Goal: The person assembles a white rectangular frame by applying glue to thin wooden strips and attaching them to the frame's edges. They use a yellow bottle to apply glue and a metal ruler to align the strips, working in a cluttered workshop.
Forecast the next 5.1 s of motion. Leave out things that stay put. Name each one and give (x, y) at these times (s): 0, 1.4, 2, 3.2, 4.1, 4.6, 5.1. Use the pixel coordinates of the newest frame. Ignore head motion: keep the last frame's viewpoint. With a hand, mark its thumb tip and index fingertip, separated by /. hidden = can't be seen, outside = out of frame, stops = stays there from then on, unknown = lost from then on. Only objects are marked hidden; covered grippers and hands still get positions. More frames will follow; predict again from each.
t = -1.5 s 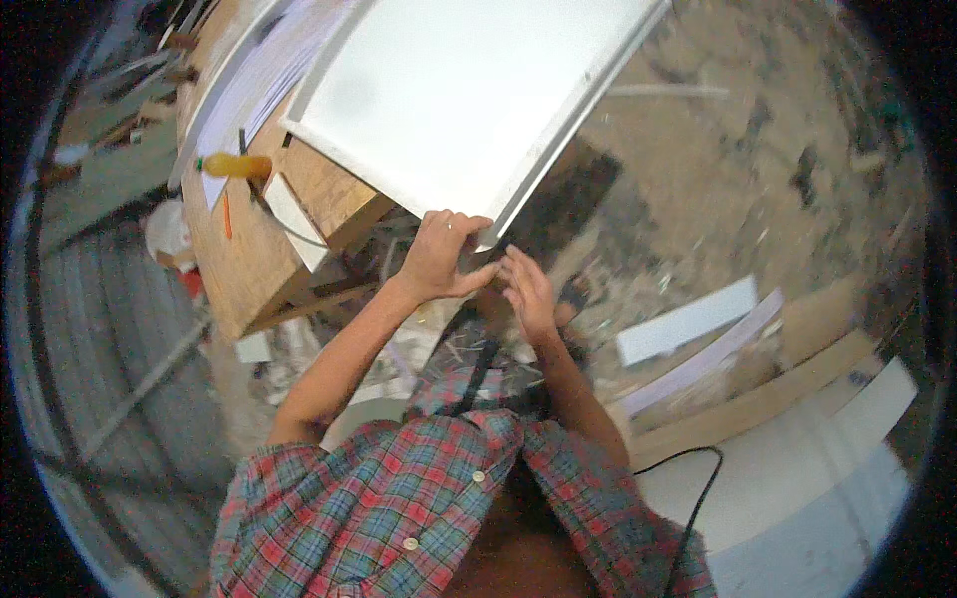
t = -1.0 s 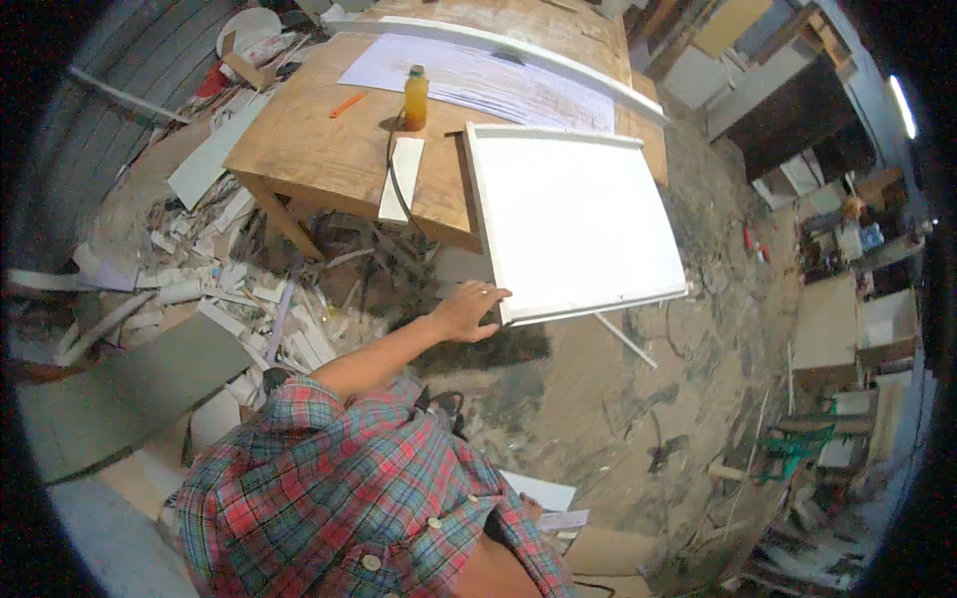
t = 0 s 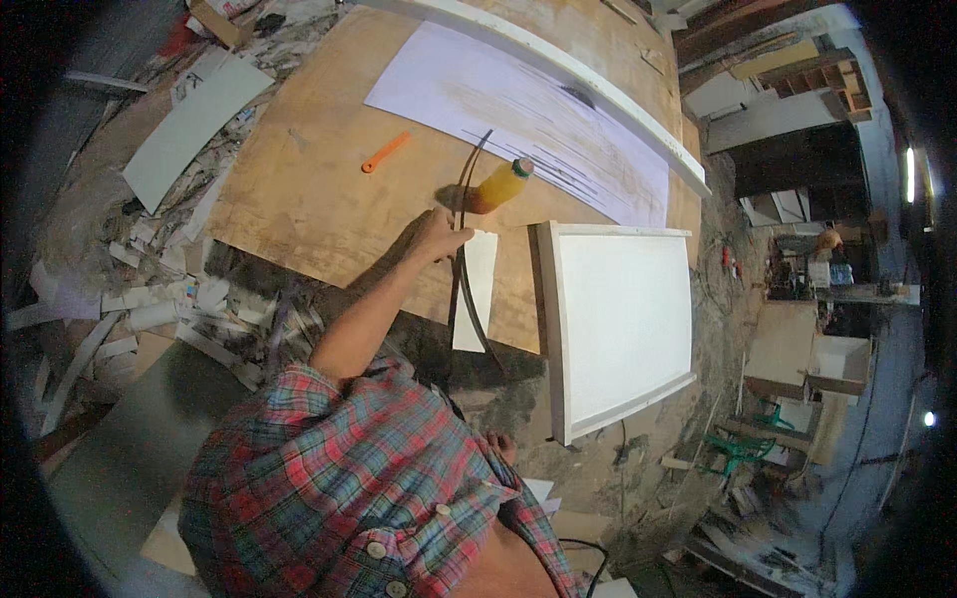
long dark brown edging strip: (462, 247) (583, 115) (660, 165) (653, 247) (620, 249) (649, 241) (626, 248)
left hand: (474, 232)/(455, 223) (508, 62)/(529, 59) (696, 150)/(703, 135) (565, 259)/(569, 254) (533, 253)/(539, 232) stops
right hand: (493, 438)/(486, 437) (605, 184)/(601, 182) (642, 192)/(620, 177) (616, 238)/(613, 235) (563, 232)/(575, 230) stops

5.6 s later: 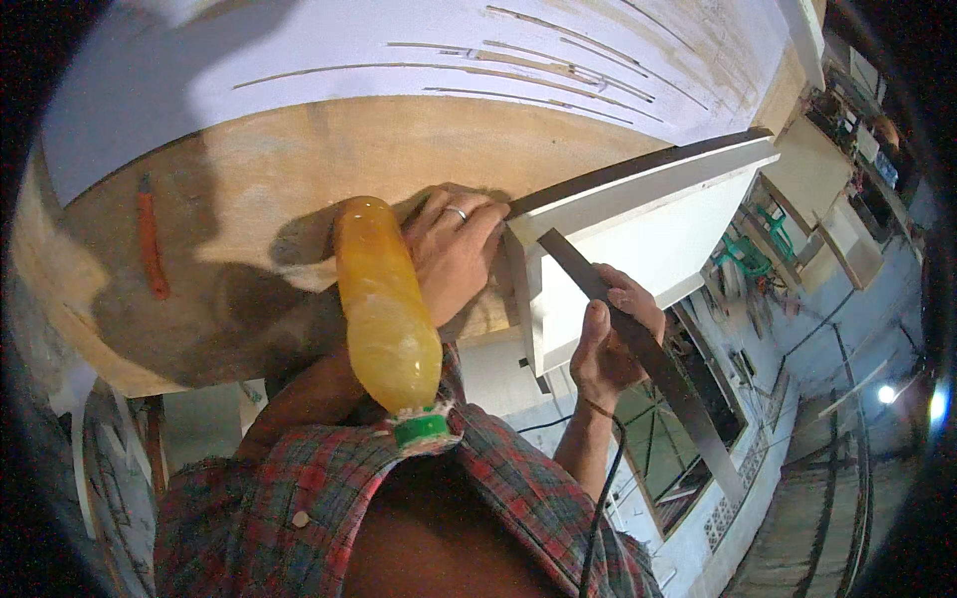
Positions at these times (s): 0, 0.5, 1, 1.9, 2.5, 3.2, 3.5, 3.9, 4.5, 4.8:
white rectangular framed panel: (650, 242) (650, 242) (650, 242) (626, 250) (613, 257) (594, 273) (586, 265) (592, 252) (597, 251) (606, 254)
long dark brown edging strip: (658, 366) (698, 239) (699, 205) (422, 342) (520, 325) (525, 347) (410, 463) (162, 486) (209, 63) (204, 69)
left hand: (487, 234)/(499, 213) (494, 221)/(498, 206) (562, 367)/(566, 312) (360, 376)/(346, 361) (407, 366)/(396, 347) (430, 346)/(416, 329) (359, 433)/(339, 413) (194, 393)/(172, 359) (199, 104)/(208, 81) (190, 120)/(166, 94)
right hand: (595, 303)/(618, 294) (573, 314)/(575, 309) (500, 361)/(540, 323) (543, 327)/(559, 323) (527, 353)/(537, 353) (520, 365)/(528, 369) (516, 358)/(522, 360) (513, 350)/(520, 349) stops

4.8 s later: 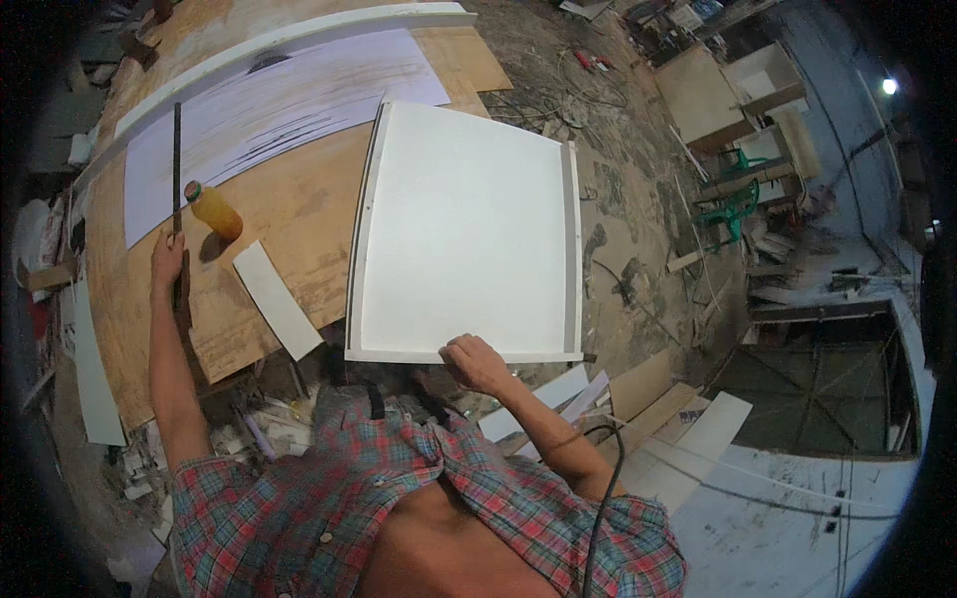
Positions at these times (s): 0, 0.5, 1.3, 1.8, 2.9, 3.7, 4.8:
white rectangular framed panel: (467, 230) (456, 235) (447, 234) (440, 243) (439, 253) (441, 252) (440, 222)
small white rectangular board: (277, 300) (277, 300) (334, 251) hidden hidden hidden hidden
left hand: (176, 234)/(168, 233) (224, 321)/(217, 318) (342, 288)/(320, 262) (318, 335)/(324, 329) (358, 345)/(358, 338) (352, 360)/(356, 345) (375, 140)/(369, 136)
right hand: (451, 364)/(444, 351) (446, 366)/(440, 346) (435, 364)/(423, 347) (433, 370)/(415, 352) (429, 369)/(410, 351) (428, 370)/(411, 351) (437, 376)/(418, 356)

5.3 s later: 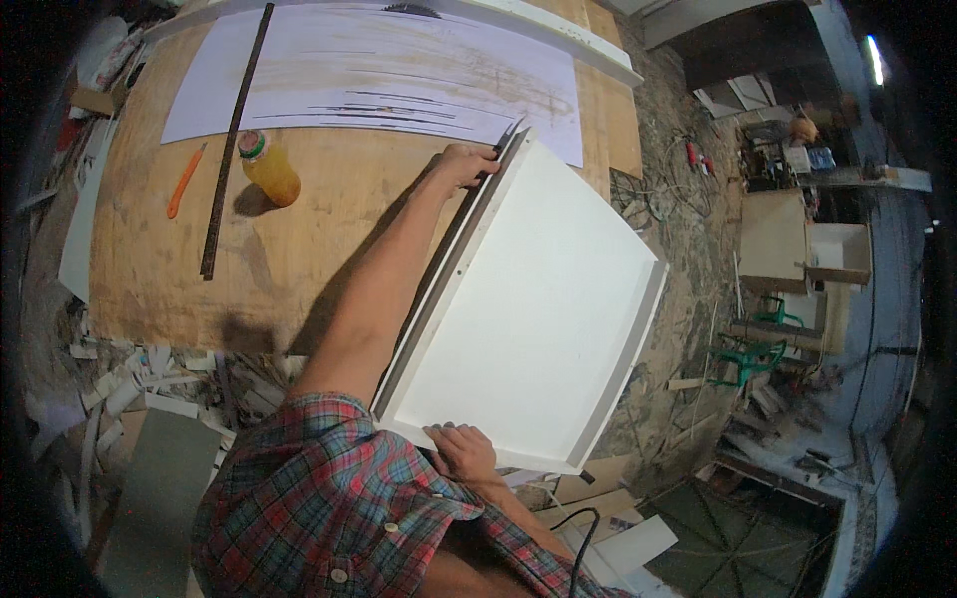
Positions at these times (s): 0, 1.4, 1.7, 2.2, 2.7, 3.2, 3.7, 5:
long dark brown edging strip: (233, 132) (233, 132) (233, 132) (233, 132) (233, 132) (233, 120) (161, 182) (451, 440)
left hand: (498, 167)/(495, 156) (487, 192)/(488, 175) (435, 276)/(443, 262) (284, 376)/(287, 358) (213, 311)/(215, 291) (221, 216)/(239, 219) (158, 278)/(179, 257) (365, 375)/(367, 356)
right hand: (437, 452)/(430, 426) (441, 439)/(435, 418) (442, 437)/(438, 419) (441, 422)/(438, 404) (433, 407)/(438, 382) (437, 404)/(462, 378) (431, 399)/(450, 358) (388, 421)/(414, 386)

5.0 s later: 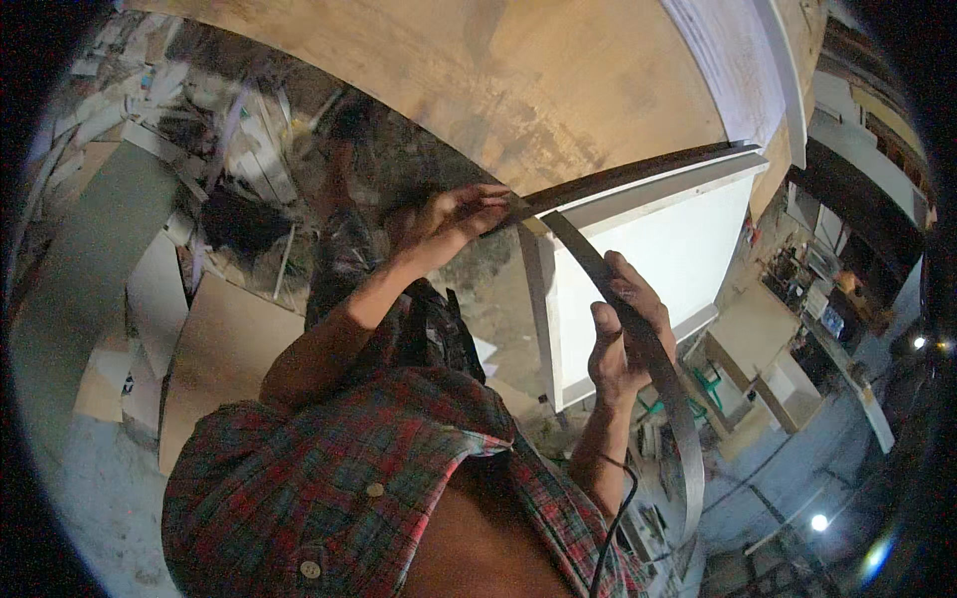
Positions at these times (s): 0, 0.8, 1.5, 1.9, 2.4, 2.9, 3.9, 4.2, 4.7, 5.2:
long dark brown edging strip: (661, 366) (665, 323) (649, 309) (640, 310) (641, 312) (619, 312) (593, 285) (585, 277) (590, 266) (592, 274)
left hand: (500, 214)/(506, 193) (524, 237)/(521, 225) (521, 238)/(518, 224) (523, 235)/(523, 205) (521, 239)/(528, 212) (517, 239)/(525, 221) (508, 235)/(508, 225) (519, 228)/(522, 218) (517, 231)/(520, 218) (500, 229)/(521, 220)
right hand: (593, 307)/(618, 280) (606, 293)/(630, 274) (607, 294)/(628, 278) (598, 291)/(624, 276) (596, 303)/(620, 272) (581, 306)/(602, 289) (538, 287)/(569, 283) (551, 302)/(582, 296) (547, 287)/(578, 282) (549, 289)/(575, 287)

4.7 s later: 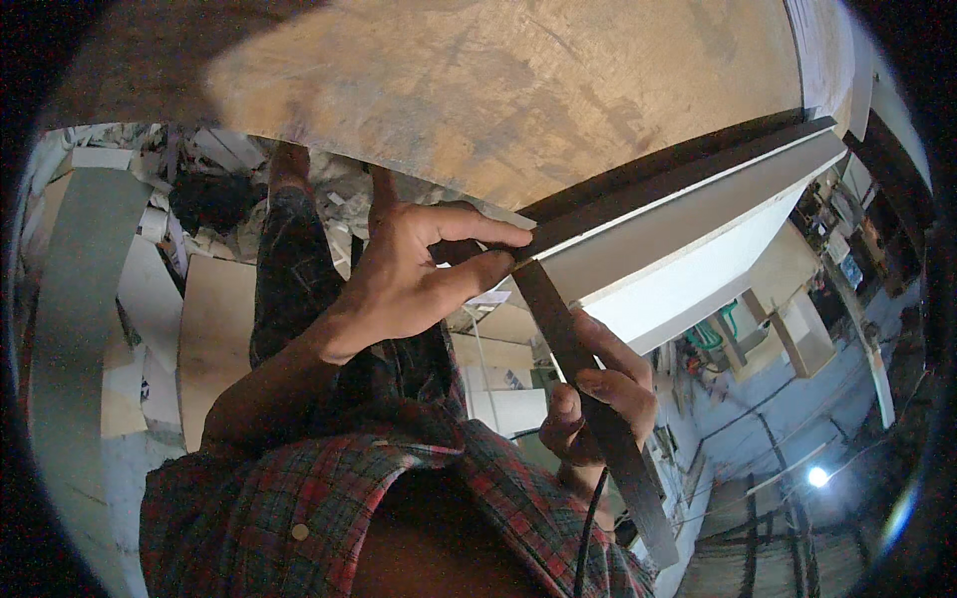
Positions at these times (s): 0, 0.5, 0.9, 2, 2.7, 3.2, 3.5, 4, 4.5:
long dark brown edging strip: (606, 419) (608, 420) (603, 424) (565, 421) (590, 396) (585, 385) (594, 411) (584, 379) (580, 384)
left hand: (506, 267)/(513, 237) (482, 260)/(514, 240) (492, 263)/(512, 246) (508, 261)/(506, 249) (450, 247)/(480, 209) (478, 298)/(518, 248) (466, 299)/(494, 249) (484, 282)/(499, 238) (513, 256)/(509, 254)
right hand: (544, 392)/(592, 374) (548, 381)/(587, 367) (538, 378)/(580, 367) (505, 336)/(552, 311) (523, 315)/(560, 294) (527, 307)/(562, 285) (530, 306)/(567, 290) (531, 299)/(574, 283) (525, 304)/(554, 292)

